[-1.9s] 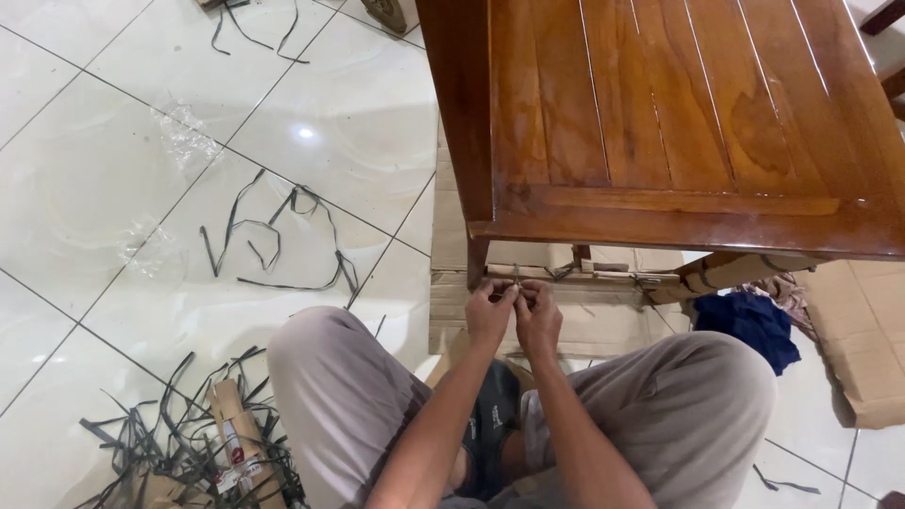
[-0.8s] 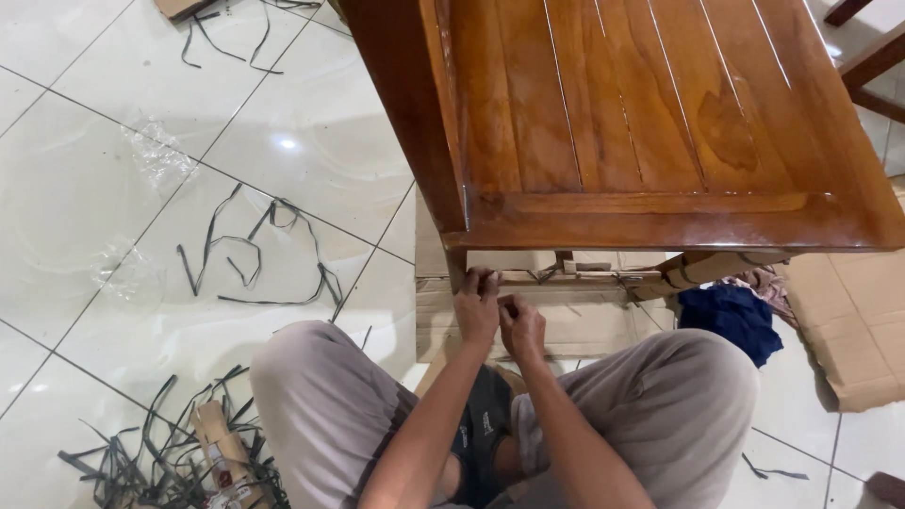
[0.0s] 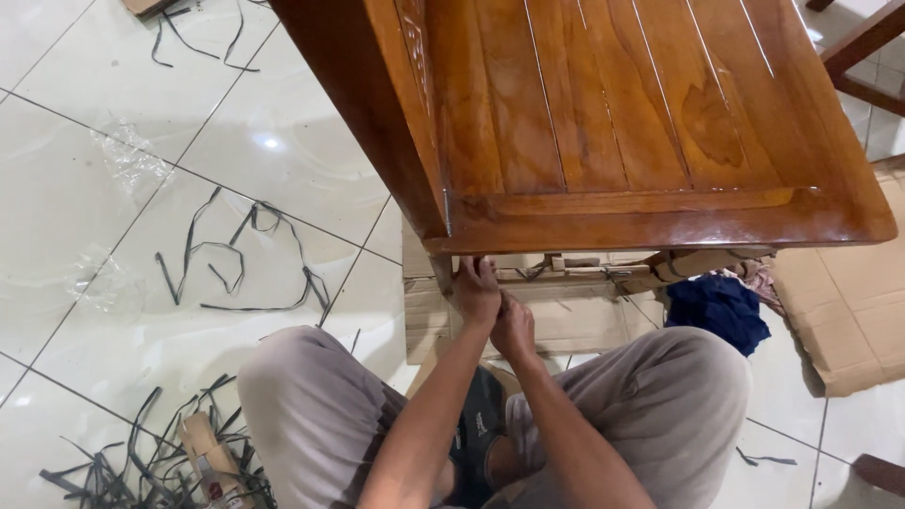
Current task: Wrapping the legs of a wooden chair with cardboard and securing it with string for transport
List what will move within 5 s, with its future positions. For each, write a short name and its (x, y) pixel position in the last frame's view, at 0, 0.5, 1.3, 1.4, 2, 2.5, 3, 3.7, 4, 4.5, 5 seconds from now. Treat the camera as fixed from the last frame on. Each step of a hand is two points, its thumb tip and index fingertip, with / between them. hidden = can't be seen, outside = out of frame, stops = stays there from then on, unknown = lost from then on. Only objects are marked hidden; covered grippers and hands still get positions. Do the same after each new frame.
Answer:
short black tie string: (499, 290) (494, 291) (497, 298) (496, 298) (498, 284) (495, 284) (489, 284) (484, 276) stops
left hand: (488, 254)/(483, 253) (482, 260)/(492, 266) (481, 258)/(485, 261) (482, 259)/(487, 260) (482, 254)/(480, 257) (482, 254)/(487, 260) (486, 284)/(488, 276) (480, 275)/(476, 268) (486, 276)/(486, 272) (487, 275)/(487, 284) (486, 278)/(484, 279)
right hand: (494, 309)/(491, 300) (491, 312)/(489, 303) (489, 320)/(489, 314) (487, 318)/(490, 311) (493, 305)/(490, 296) (490, 314)/(490, 296) (495, 299)/(489, 289) (492, 301)/(491, 280) (493, 294)/(492, 285) (492, 289)/(490, 289) (491, 278)/(496, 279)

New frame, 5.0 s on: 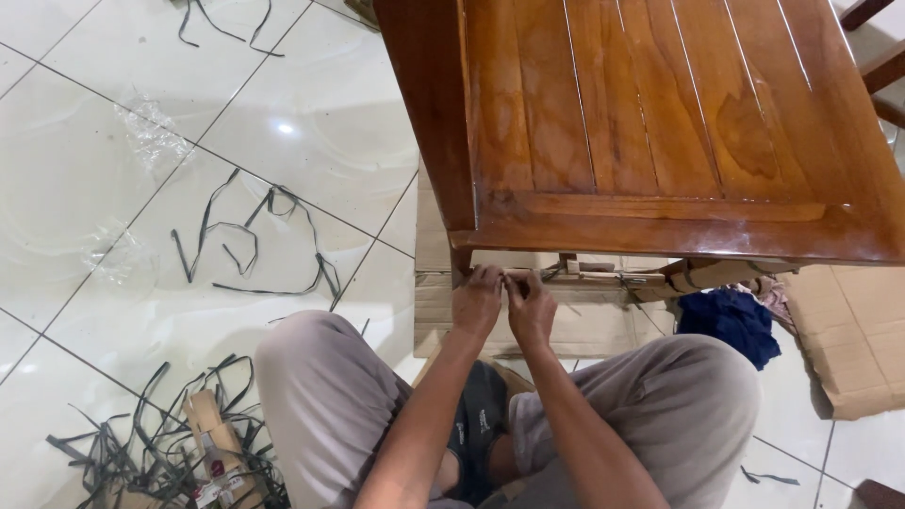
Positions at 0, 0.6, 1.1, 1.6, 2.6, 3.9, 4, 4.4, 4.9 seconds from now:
short black tie string: (503, 279) (501, 271) (497, 270) (499, 273) (501, 281) (505, 293) (504, 292) (505, 289) (504, 297)
right hand: (505, 279)/(510, 281) (507, 278)/(503, 276) (502, 282)/(502, 276) (501, 283)/(500, 278) (501, 287)/(506, 287) (503, 307)/(503, 308) (504, 307)/(503, 310) (501, 305)/(499, 315) (502, 311)/(497, 321)

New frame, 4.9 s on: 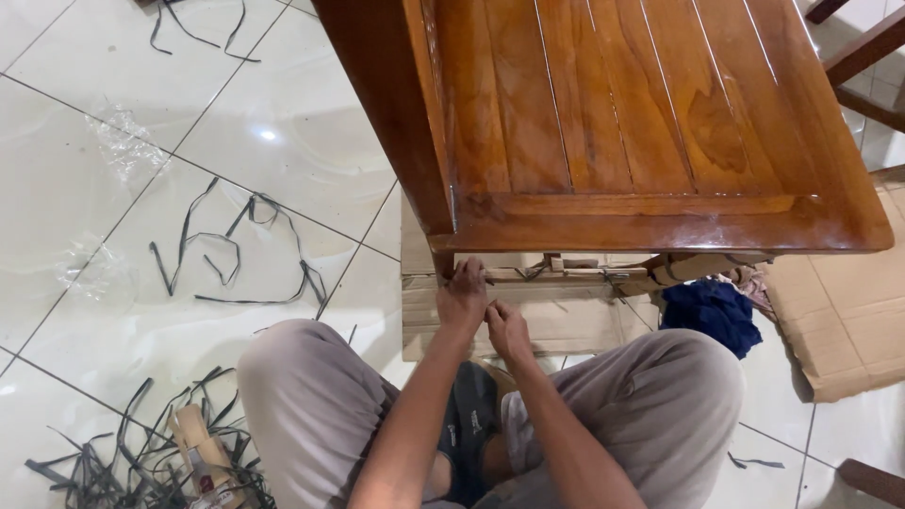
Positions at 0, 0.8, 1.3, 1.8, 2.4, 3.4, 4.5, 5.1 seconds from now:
long black tie string: (352, 335) (352, 335) (352, 335) (352, 335) (327, 363) (412, 313) (423, 309) (426, 306)
left hand: (482, 274)/(479, 276) (476, 300)/(485, 271) (479, 309)/(495, 279) (439, 317)/(440, 301) (380, 337)/(365, 326) (415, 319)/(413, 304) (410, 294)/(404, 287) (395, 282)/(387, 279)
right hand: (488, 308)/(484, 318) (477, 326)/(478, 330) (477, 332)/(481, 336) (462, 331)/(465, 331) (444, 334)/(446, 336) (439, 333)/(440, 327) (446, 309)/(444, 318) (453, 319)/(455, 322)

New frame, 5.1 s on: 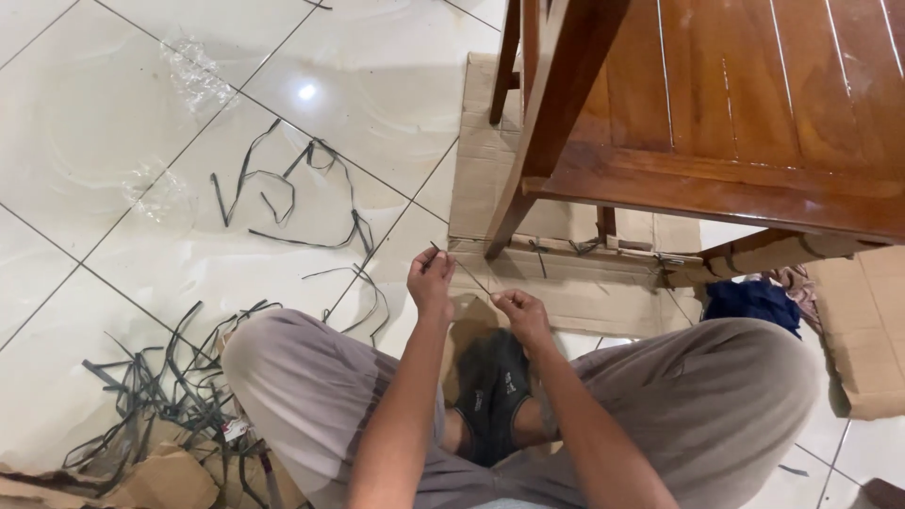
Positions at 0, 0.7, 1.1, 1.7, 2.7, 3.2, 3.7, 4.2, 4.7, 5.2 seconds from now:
long black tie string: (474, 279) (581, 317) (629, 345) (649, 343) (642, 314) (607, 303) (590, 320) (614, 319) (643, 272) (643, 259)
left hand: (443, 252)/(434, 249) (570, 306)/(572, 299) (616, 325)/(615, 320) (643, 253)/(649, 245) (632, 280)/(622, 273) (629, 275)/(607, 272) (576, 263)/(584, 256) (608, 264)/(582, 277) (631, 255)/(619, 262) (629, 254)/(621, 262)
right hand: (494, 297)/(496, 300) (571, 332)/(599, 305) (623, 348)/(617, 349) (625, 334)/(617, 344) (634, 298)/(627, 301) (609, 278)/(612, 273) (597, 284)/(600, 278) (609, 288)/(605, 278) (623, 281)/(620, 282) (633, 250)/(638, 253)

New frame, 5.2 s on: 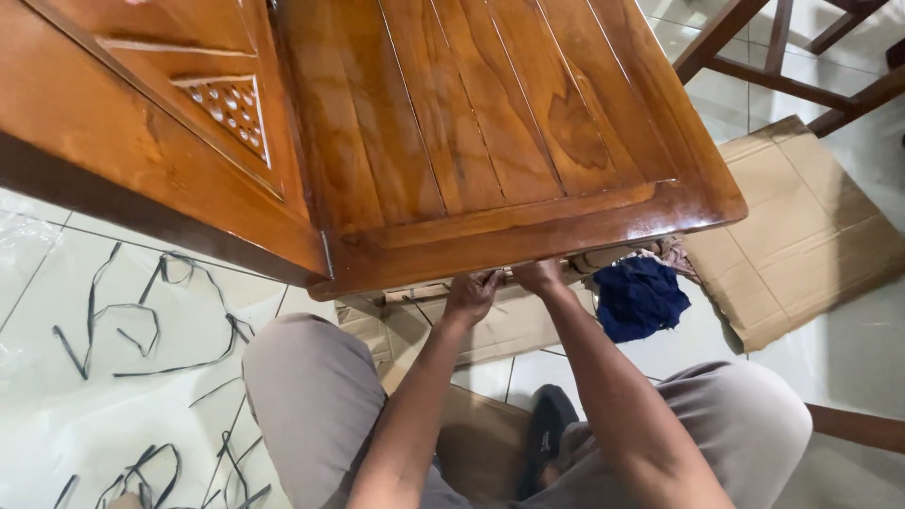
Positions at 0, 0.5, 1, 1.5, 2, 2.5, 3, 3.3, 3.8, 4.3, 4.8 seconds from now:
long black tie string: (505, 279) (500, 287) (522, 296) (501, 305) (502, 302) (515, 317) (519, 315) (516, 313) (507, 305) stops
left hand: (501, 269)/(501, 276) (496, 283)/(498, 275) (501, 293)/(492, 282) (507, 297)/(499, 287) (497, 294)/(493, 288) (496, 286)/(496, 285) (507, 278)/(507, 293) (513, 282)/(511, 294) (524, 321)/(520, 335) (505, 323)/(507, 337) (502, 322)/(510, 326)
right hand: (508, 260)/(517, 259) (505, 268)/(518, 258) (537, 291)/(526, 293) (510, 297)/(514, 289) (516, 299)/(518, 296) (522, 307)/(519, 305) (524, 328)/(523, 325) (518, 323)/(518, 328) (510, 312)/(508, 313) (516, 322)/(513, 322) (521, 327)/(518, 328)

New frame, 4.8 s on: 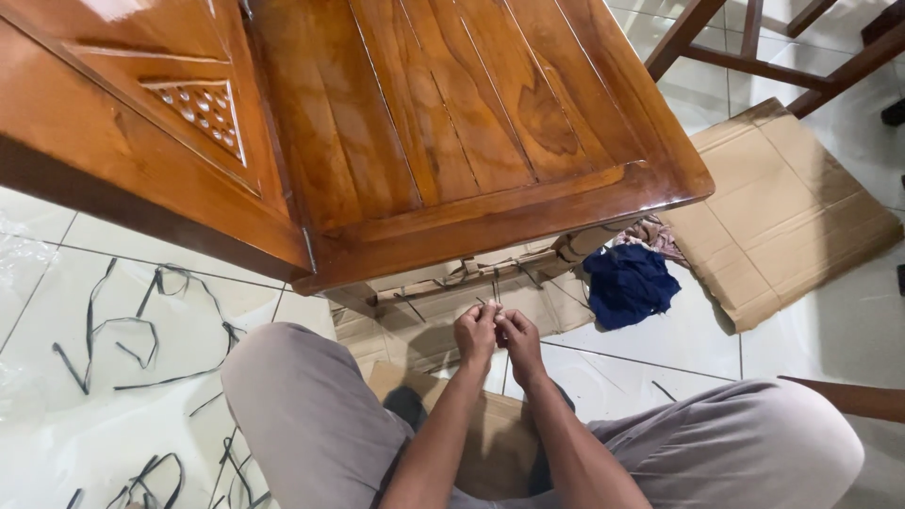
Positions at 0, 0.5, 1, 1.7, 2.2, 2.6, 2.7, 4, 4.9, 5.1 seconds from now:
left hand: (494, 304)/(501, 308) (493, 305)/(499, 309) (497, 310)/(497, 300) (499, 303)/(503, 292) (497, 291)/(493, 285) (498, 287)/(496, 281) (496, 287)/(495, 282) (504, 308)/(505, 310) (491, 272)/(494, 269) (489, 271)/(496, 266)
right hand: (512, 309)/(509, 310) (497, 288)/(499, 288) (499, 290)/(494, 284) (499, 293)/(493, 286) (494, 292)/(490, 291) (494, 290)/(490, 293) (493, 291)/(490, 293) (499, 263)/(494, 255) (492, 282)/(490, 276) (497, 277)/(493, 276)

